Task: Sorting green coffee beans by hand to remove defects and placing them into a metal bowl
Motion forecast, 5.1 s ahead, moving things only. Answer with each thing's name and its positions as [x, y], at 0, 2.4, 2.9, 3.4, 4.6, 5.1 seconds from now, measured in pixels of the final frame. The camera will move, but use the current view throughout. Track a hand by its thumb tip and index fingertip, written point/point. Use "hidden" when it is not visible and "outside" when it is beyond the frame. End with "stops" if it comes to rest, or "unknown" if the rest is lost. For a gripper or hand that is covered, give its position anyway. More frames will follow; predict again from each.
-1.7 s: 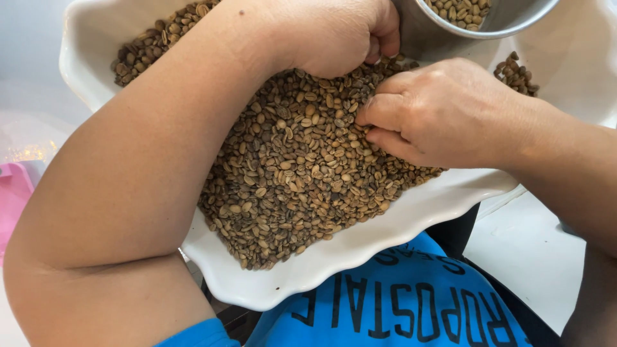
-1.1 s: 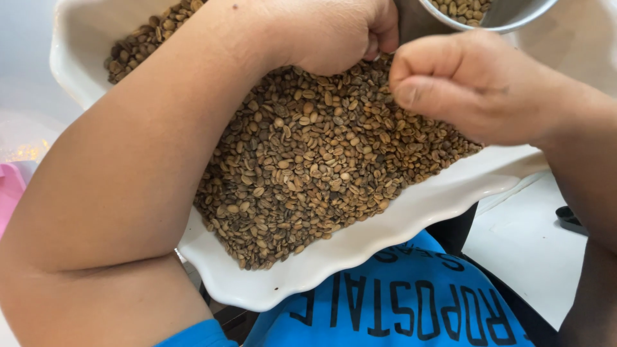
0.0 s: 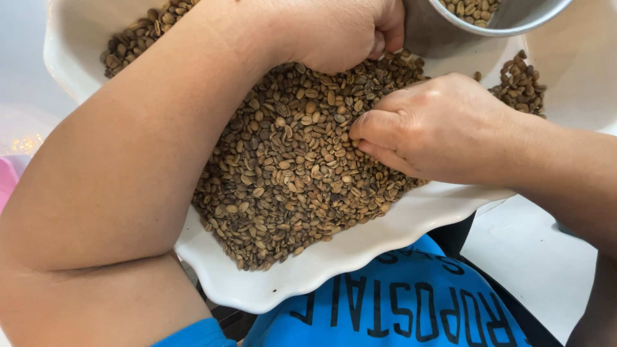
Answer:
left hand: [370, 49]/[392, 56] [323, 34]/[323, 53] [308, 22]/[340, 20] [322, 30]/[338, 26] [322, 31]/[333, 38] [321, 87]/[331, 95]
right hand: [364, 140]/[365, 136] [350, 69]/[360, 90] outside [407, 2]/[412, 37] [364, 88]/[354, 100] [402, 71]/[376, 88]

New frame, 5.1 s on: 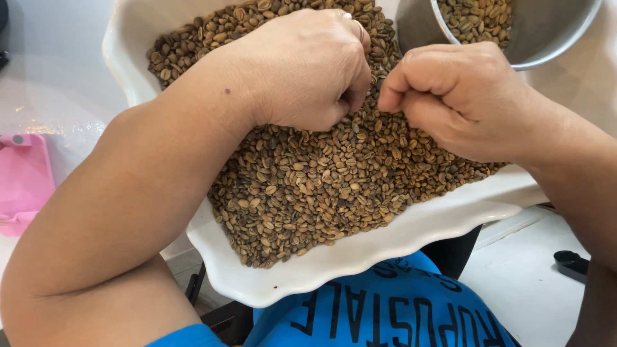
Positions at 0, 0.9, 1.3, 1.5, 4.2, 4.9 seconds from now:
left hand: [339, 104]/[346, 113] [358, 100]/[356, 95] [372, 104]/[378, 109] [365, 93]/[369, 102] [371, 113]/[381, 122] [371, 31]/[394, 3]
right hand: [414, 96]/[389, 109] [383, 102]/[385, 88] [428, 68]/[427, 88] [488, 48]/[511, 59] [440, 120]/[424, 122] [435, 139]/[409, 111]

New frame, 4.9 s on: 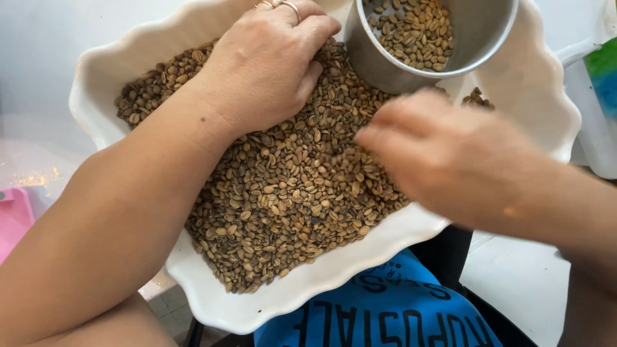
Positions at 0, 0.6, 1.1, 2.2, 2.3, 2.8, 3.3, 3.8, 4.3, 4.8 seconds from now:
round metal bowl: [431, 31] [432, 16] [452, 14] [426, 23] [423, 27] [422, 36] stops
left hand: [314, 61]/[331, 34] [327, 53]/[347, 21] [374, 105]/[377, 41] [419, 191]/[441, 115] [418, 200]/[435, 123] [388, 170]/[374, 121] [367, 145]/[379, 92] [359, 158]/[378, 92] [357, 143]/[379, 87] [355, 139]/[366, 99]
right hand: [387, 153]/[359, 129] [439, 64]/[413, 64] [455, 52]/[431, 47] [453, 53]/[445, 69] [429, 61]/[440, 77] [466, 111]/[429, 90] [453, 100]/[429, 87] [437, 111]/[415, 94] [436, 94]/[418, 90] [460, 120]/[437, 128]

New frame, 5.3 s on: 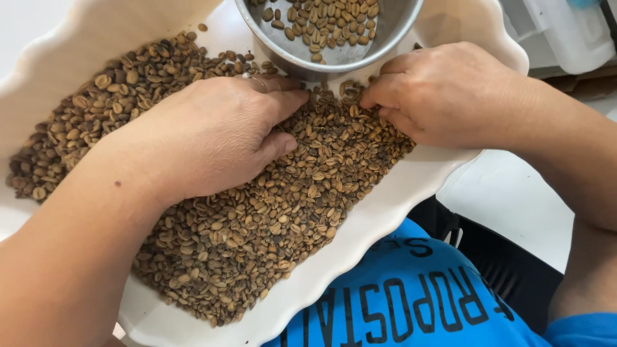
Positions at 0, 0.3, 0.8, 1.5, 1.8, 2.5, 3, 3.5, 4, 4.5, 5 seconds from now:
left hand: [292, 143]/[306, 102] [289, 144]/[294, 112] [290, 143]/[287, 119] [281, 125]/[285, 114] [276, 119]/[302, 105] [274, 120]/[295, 108] [276, 121]/[290, 107] [275, 117]/[296, 110] [275, 115]/[302, 107] [279, 115]/[306, 103] [279, 117]/[304, 111]
right hand: [389, 110]/[368, 103] [393, 129]/[381, 129] [379, 127]/[401, 132] [371, 121]/[363, 138] [330, 131]/[311, 126] [316, 135]/[309, 133] [318, 133]/[320, 135] [319, 136]/[304, 126] [331, 121]/[344, 124] [332, 119]/[324, 121] [336, 118]/[317, 107]

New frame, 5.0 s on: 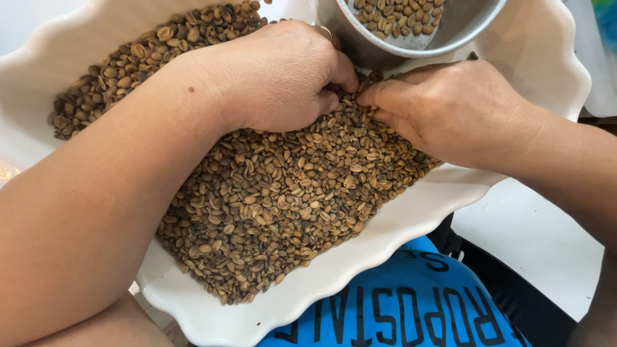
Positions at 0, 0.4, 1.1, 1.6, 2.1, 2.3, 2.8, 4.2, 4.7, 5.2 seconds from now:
left hand: [330, 99]/[353, 99] [332, 100]/[356, 93] [334, 102]/[355, 91] [332, 103]/[353, 91] [331, 102]/[353, 91] [330, 101]/[353, 92] [331, 100]/[353, 91] [330, 101]/[354, 91] [330, 102]/[354, 90] [334, 102]/[358, 87]
right hand: [384, 111]/[366, 97] [407, 117]/[401, 116] [439, 130]/[407, 134] [433, 93]/[402, 79] [418, 106]/[399, 103] [398, 114]/[398, 112] [411, 115]/[414, 118] [399, 122]/[415, 120] [453, 32]/[472, 36] [445, 40]/[481, 44]

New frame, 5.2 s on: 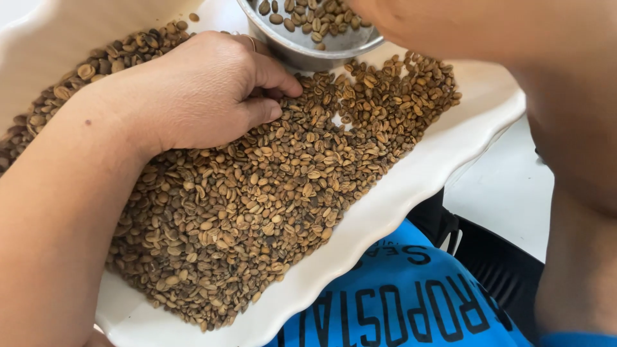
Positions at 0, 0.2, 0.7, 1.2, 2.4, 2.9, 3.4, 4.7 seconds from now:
right hand: [367, 35]/[404, 33] [405, 94]/[407, 96] [431, 126]/[381, 110] [429, 85]/[407, 96] [424, 69]/[414, 71] [413, 72]/[418, 73] [537, 15]/[502, 40] [462, 77]/[452, 92]

